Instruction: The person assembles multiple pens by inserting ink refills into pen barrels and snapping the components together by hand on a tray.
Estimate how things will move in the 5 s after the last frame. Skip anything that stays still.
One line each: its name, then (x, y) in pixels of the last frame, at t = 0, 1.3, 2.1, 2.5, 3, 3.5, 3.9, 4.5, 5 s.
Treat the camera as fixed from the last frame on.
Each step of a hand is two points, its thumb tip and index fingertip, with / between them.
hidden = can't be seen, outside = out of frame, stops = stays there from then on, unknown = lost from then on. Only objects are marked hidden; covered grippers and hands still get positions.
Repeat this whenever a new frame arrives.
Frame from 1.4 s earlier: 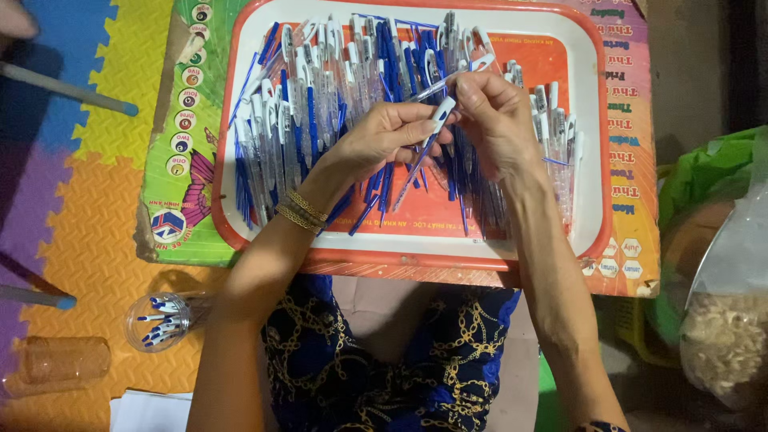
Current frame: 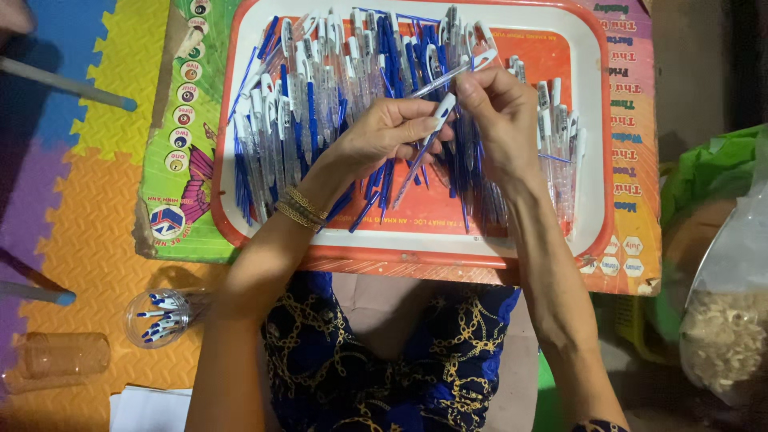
clear pen with white clip: (424, 150) (425, 155) (424, 157) (419, 159) (424, 155) (428, 151) (429, 153) (421, 128) (423, 128)
left hand: (438, 125)/(454, 119) (440, 133)/(457, 124) (443, 129)/(458, 124) (438, 126)/(451, 125) (442, 127)/(456, 121) (446, 127)/(457, 116) (445, 128)/(459, 123) (431, 107)/(447, 112) (431, 105)/(452, 112)
right hand: (460, 80)/(461, 94) (461, 90)/(460, 100) (455, 85)/(468, 99) (452, 89)/(455, 108) (464, 76)/(463, 95) (463, 73)/(459, 99) (461, 76)/(457, 97) (441, 107)/(447, 78) (432, 107)/(439, 98)

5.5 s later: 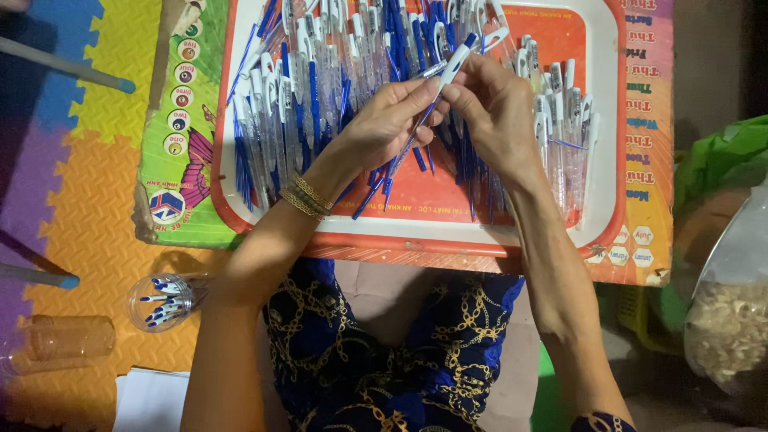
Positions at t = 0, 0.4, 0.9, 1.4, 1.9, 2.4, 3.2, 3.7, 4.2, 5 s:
clear pen with white clip: (431, 108) (433, 109) (432, 106) (432, 109) (431, 107) (430, 108) (438, 120) (439, 139) (440, 149) (426, 123)
left hand: (439, 83)/(464, 85) (439, 86)/(465, 89) (435, 82)/(459, 87) (434, 86)/(460, 85) (431, 82)/(453, 85) (433, 84)/(452, 84) (447, 98)/(460, 102) (452, 127)/(465, 117) (454, 123)/(463, 131) (432, 108)/(448, 88)
right hand: (440, 82)/(439, 81) (435, 95)/(434, 63) (436, 87)/(431, 57) (435, 90)/(432, 55) (432, 88)/(426, 67) (434, 91)/(431, 53) (445, 107)/(442, 74) (471, 79)/(478, 50) (469, 82)/(464, 78) (476, 79)/(470, 71)

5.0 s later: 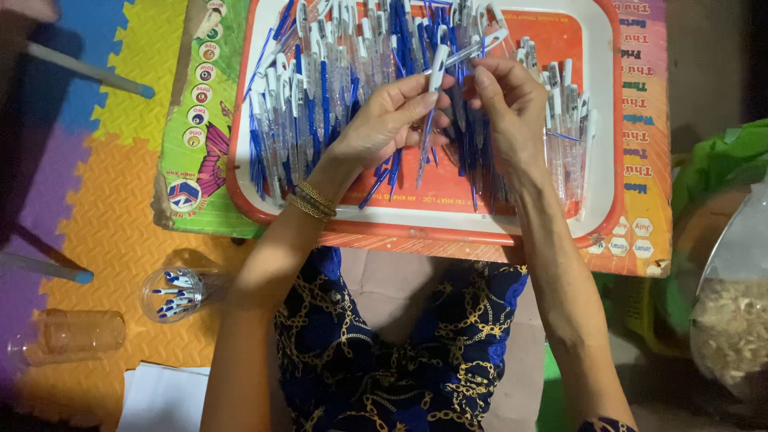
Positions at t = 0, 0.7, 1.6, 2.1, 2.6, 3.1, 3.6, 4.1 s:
clear pen with white clip: (431, 115) (434, 131) (196, 194) (138, 304) (155, 295) (153, 299) hidden hidden
left hand: (436, 100)/(452, 82) (454, 132)/(451, 113) (210, 185)/(169, 152) (133, 297)/(107, 294) (157, 289)/(132, 286) (152, 290)/(130, 288) (305, 180)/(303, 174) (371, 123)/(375, 122)
right hand: (478, 71)/(473, 65) (456, 87)/(451, 87) (522, 101)/(527, 90) (440, 156)/(437, 147) (439, 156)/(434, 148) (433, 168)/(447, 159) (456, 185)/(471, 177) (456, 183)/(459, 173)

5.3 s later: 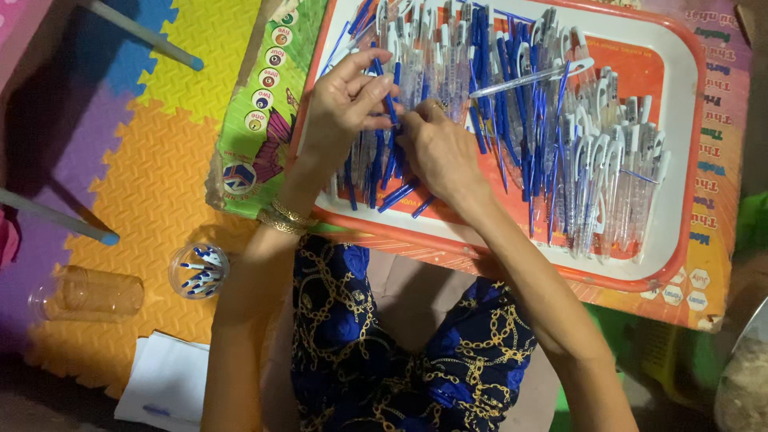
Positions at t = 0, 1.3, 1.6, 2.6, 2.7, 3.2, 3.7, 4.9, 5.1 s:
thin blue ink refill: hidden hidden hidden (573, 93) (561, 101) (545, 113) (542, 130) (527, 153) (523, 154)
left hand: (390, 84)/(392, 57) (492, 147)/(497, 131) (451, 121)/(452, 107) (463, 157)/(471, 147) (463, 159)/(471, 148) (466, 160)/(473, 150) (469, 164)/(476, 154) (467, 168)/(471, 149) (465, 156)/(467, 142)
right hand: (401, 132)/(405, 115) (495, 158)/(499, 148) (452, 178)/(453, 165) (506, 134)/(516, 127) (499, 135)/(509, 131) (484, 144)/(490, 146) (491, 150)/(493, 148) (514, 147)/(489, 156) (518, 145)/(494, 154)

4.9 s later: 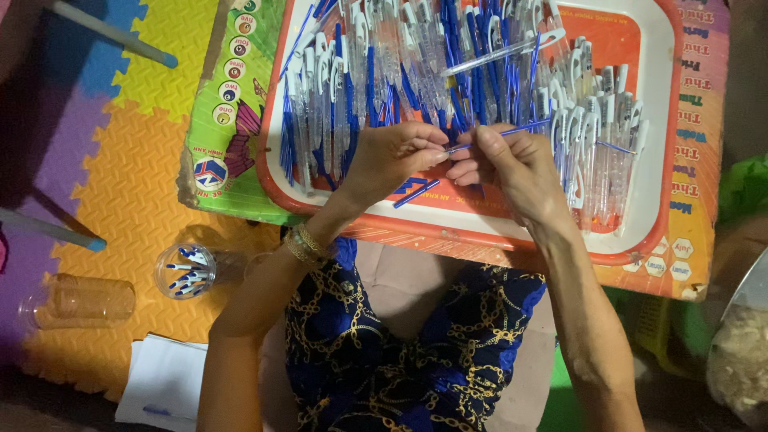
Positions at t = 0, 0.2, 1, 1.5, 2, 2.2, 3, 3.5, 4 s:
clear pen with white clip: hidden hidden (356, 89) (365, 116) (389, 147) (401, 147) (405, 113) (419, 127) (444, 136)
thin blue ink refill: (499, 134) (496, 136) (506, 124) (511, 111) (515, 101) (514, 103) hidden hidden hidden
short blue pen plunger: (416, 193) (416, 193) (416, 193) (416, 193) (416, 193) (416, 193) (420, 194) (468, 158) (521, 152)
left hand: (441, 153)/(444, 134) (437, 141)/(439, 126) (357, 81)/(347, 73) (387, 119)/(360, 105) (416, 143)/(424, 123) (428, 141)/(439, 127) (413, 94)/(410, 34) (427, 106)/(431, 56) (447, 113)/(456, 65)
right hand: (484, 129)/(461, 140) (490, 127)/(468, 138) (508, 113)/(485, 122) (515, 101)/(491, 109) (510, 89)/(483, 100) (494, 95)/(471, 112) (419, 199)/(424, 183) (482, 173)/(469, 162) (526, 139)/(519, 142)

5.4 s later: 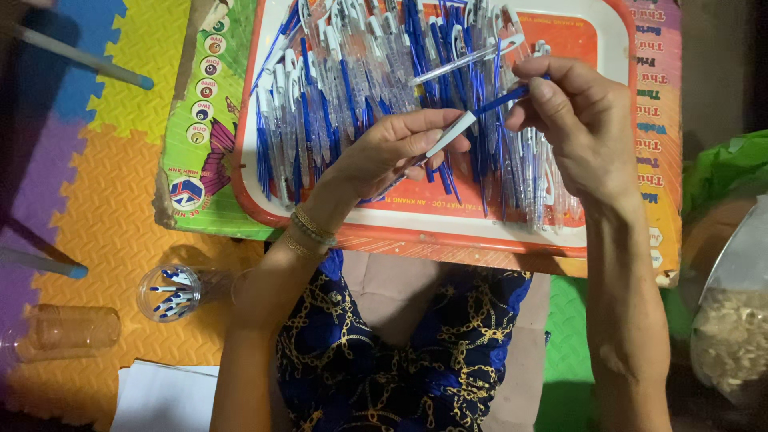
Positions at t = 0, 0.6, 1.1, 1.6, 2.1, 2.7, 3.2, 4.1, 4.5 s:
clear pen with white clip: (425, 156) (429, 163) (447, 135) (444, 141) (447, 135) (440, 127) (416, 122) (126, 327) hidden
short blue pen plunger: (506, 97) (501, 104) (510, 56) (509, 61) (503, 57) (473, 57) (440, 55) (88, 334) hidden
left hand: (438, 136)/(464, 117) (445, 141)/(471, 129) (463, 105)/(486, 96) (462, 111)/(487, 109) (463, 105)/(487, 102) (452, 87)/(474, 85) (429, 82)/(455, 58) (112, 321)/(107, 335) (168, 273)/(128, 270)
right hand: (535, 82)/(520, 68) (521, 84)/(532, 69) (521, 38)/(529, 25) (523, 43)/(529, 30) (509, 39)/(521, 29) (482, 61)/(473, 57) (489, 62)/(485, 32) (447, 150)/(456, 144) (453, 166)/(459, 155)

